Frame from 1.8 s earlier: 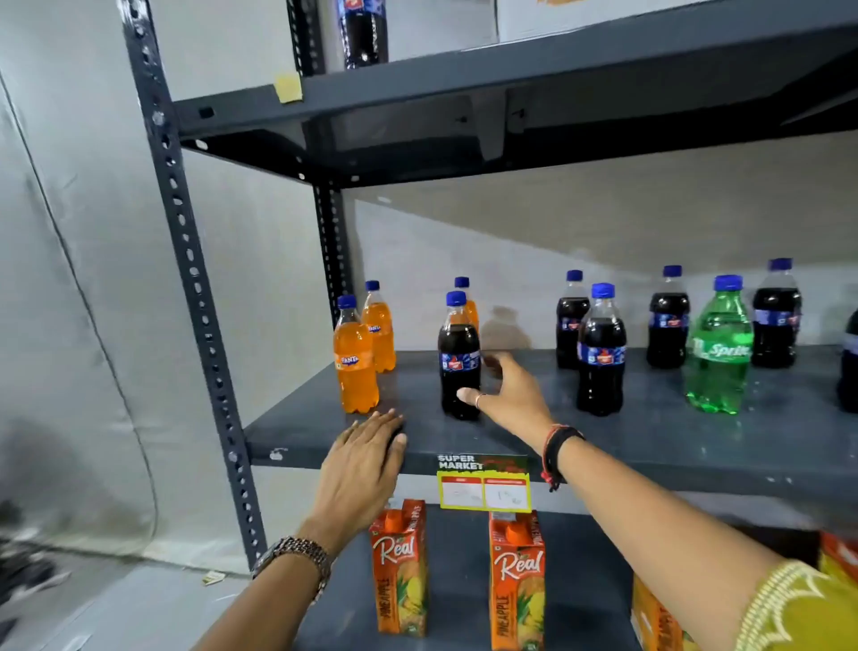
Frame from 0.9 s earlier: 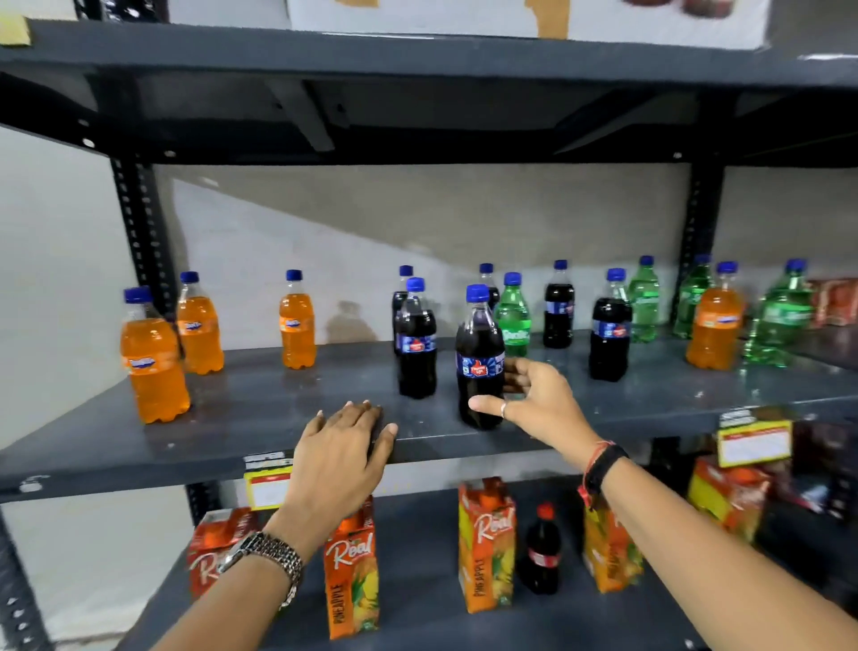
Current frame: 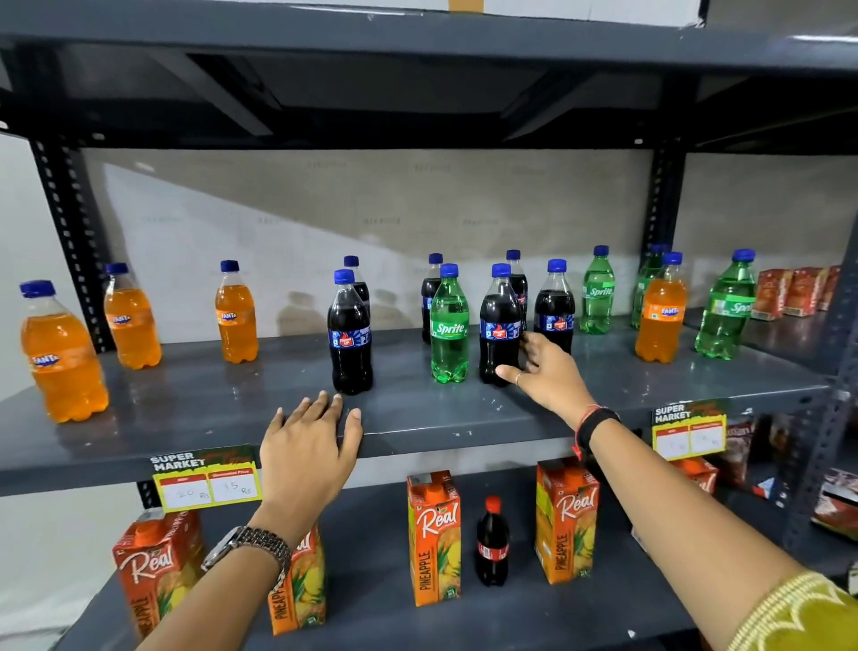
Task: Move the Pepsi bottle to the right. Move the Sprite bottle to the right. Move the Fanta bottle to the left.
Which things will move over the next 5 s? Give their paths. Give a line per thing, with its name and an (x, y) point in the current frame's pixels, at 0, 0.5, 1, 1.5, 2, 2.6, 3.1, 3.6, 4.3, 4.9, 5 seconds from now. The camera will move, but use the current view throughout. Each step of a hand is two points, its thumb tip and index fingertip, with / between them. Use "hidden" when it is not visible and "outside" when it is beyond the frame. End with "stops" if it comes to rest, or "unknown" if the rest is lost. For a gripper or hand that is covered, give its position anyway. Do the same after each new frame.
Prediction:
green Sprite bottle: (449, 328) (449, 328) (443, 330) (567, 339) (715, 323) (727, 316) stops
orange Fanta bottle: (662, 311) (662, 311) (662, 311) (662, 311) (662, 311) (662, 311) (662, 311) (656, 319) (564, 323) (221, 346) (202, 352)
left hand: (353, 416)/(336, 397) (350, 418)/(333, 410) (350, 420)/(336, 409) (443, 409)/(426, 399) (484, 414)/(484, 404) (496, 400)/(487, 401) (500, 403)/(481, 402) (499, 404)/(483, 404) (345, 426)/(331, 402) (30, 463)/(51, 435) (19, 457)/(38, 427)
right hand: (498, 370)/(517, 335) (457, 285)/(458, 254) (426, 288)/(438, 268) (566, 282)/(574, 263) (707, 272)/(712, 254) (713, 266)/(726, 242) (658, 269)/(659, 245) (666, 277)/(663, 258) (552, 267)/(545, 240) (223, 295)/(214, 269) (198, 305)/(197, 277)

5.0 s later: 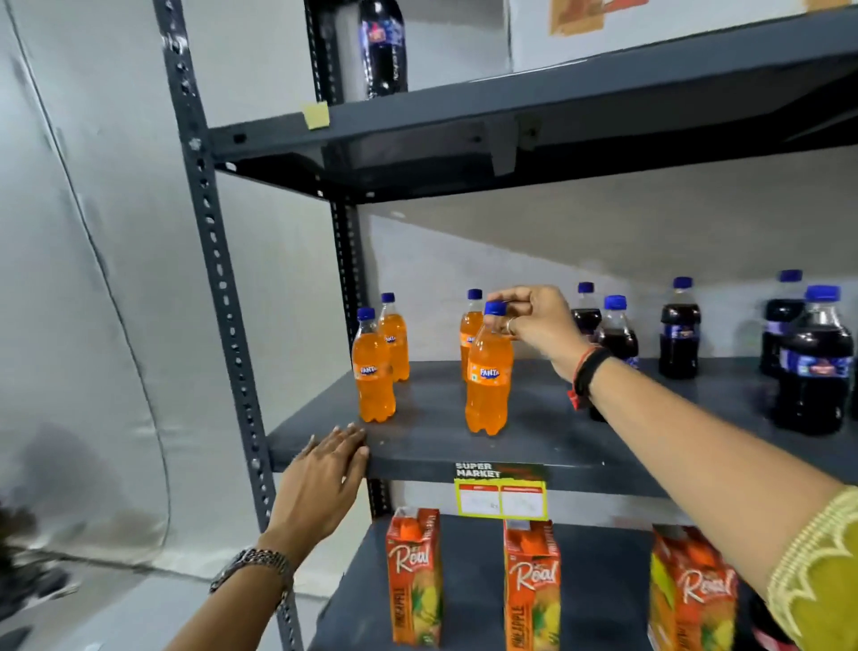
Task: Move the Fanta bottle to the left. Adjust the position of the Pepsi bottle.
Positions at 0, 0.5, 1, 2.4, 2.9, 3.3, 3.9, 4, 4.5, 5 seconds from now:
dark cola bottle with blue cap: (815, 364) (815, 364) (815, 364) (815, 364) (815, 364) (774, 363) (744, 361) stops
orange Fanta bottle: (489, 372) (474, 366) stops
dark cola bottle with blue cap: (615, 344) (615, 344) (615, 344) (615, 344) (615, 344) (612, 364) (618, 363) stops
left hand: (362, 447)/(363, 424) (368, 436)/(359, 410) (393, 405)/(367, 388) (365, 396)/(361, 382) (622, 378)/(562, 366) (649, 416)/(614, 394) (647, 411)/(613, 387) (642, 414)/(608, 387) (646, 412)/(602, 386) (630, 390)/(592, 353)
right hand: (490, 329)/(487, 304) (464, 322)/(474, 299) (455, 406)/(485, 375) (664, 398)/(667, 386) (827, 397)/outside (761, 407)/(784, 373) (744, 418)/(746, 385) (744, 419)/(746, 386) (743, 421)/(743, 387) (791, 384)/(798, 367)

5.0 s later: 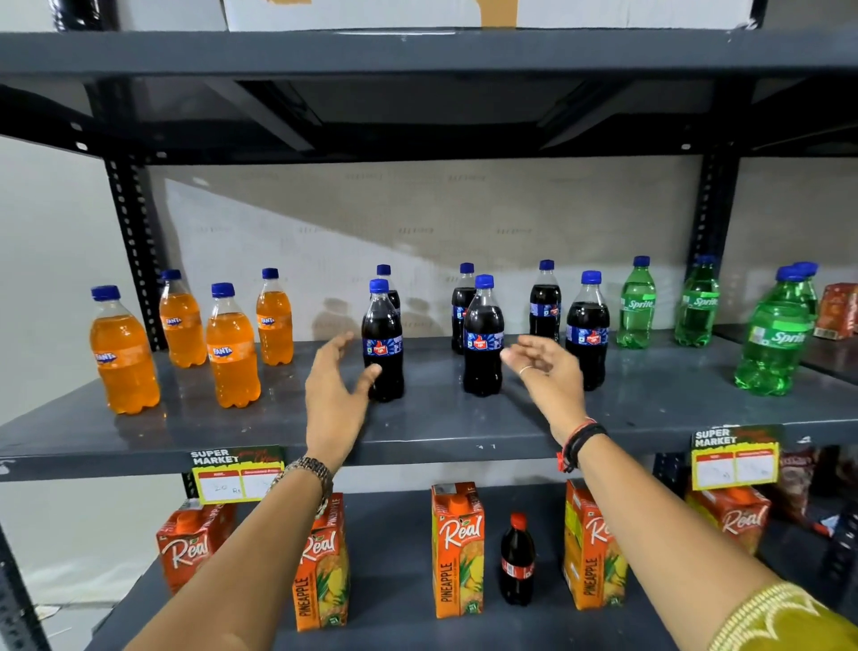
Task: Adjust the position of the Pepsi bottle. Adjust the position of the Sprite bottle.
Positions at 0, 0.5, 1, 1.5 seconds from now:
green Sprite bottle: (776, 334) (776, 334) (770, 336) (698, 331)
left hand: (377, 368)/(348, 334) (550, 375)/(548, 346) (610, 375)/(562, 356) (614, 372)/(573, 357)
right hand: (501, 357)/(514, 343) (756, 344)/(763, 343) (760, 371)/(789, 348) (694, 368)/(709, 345)

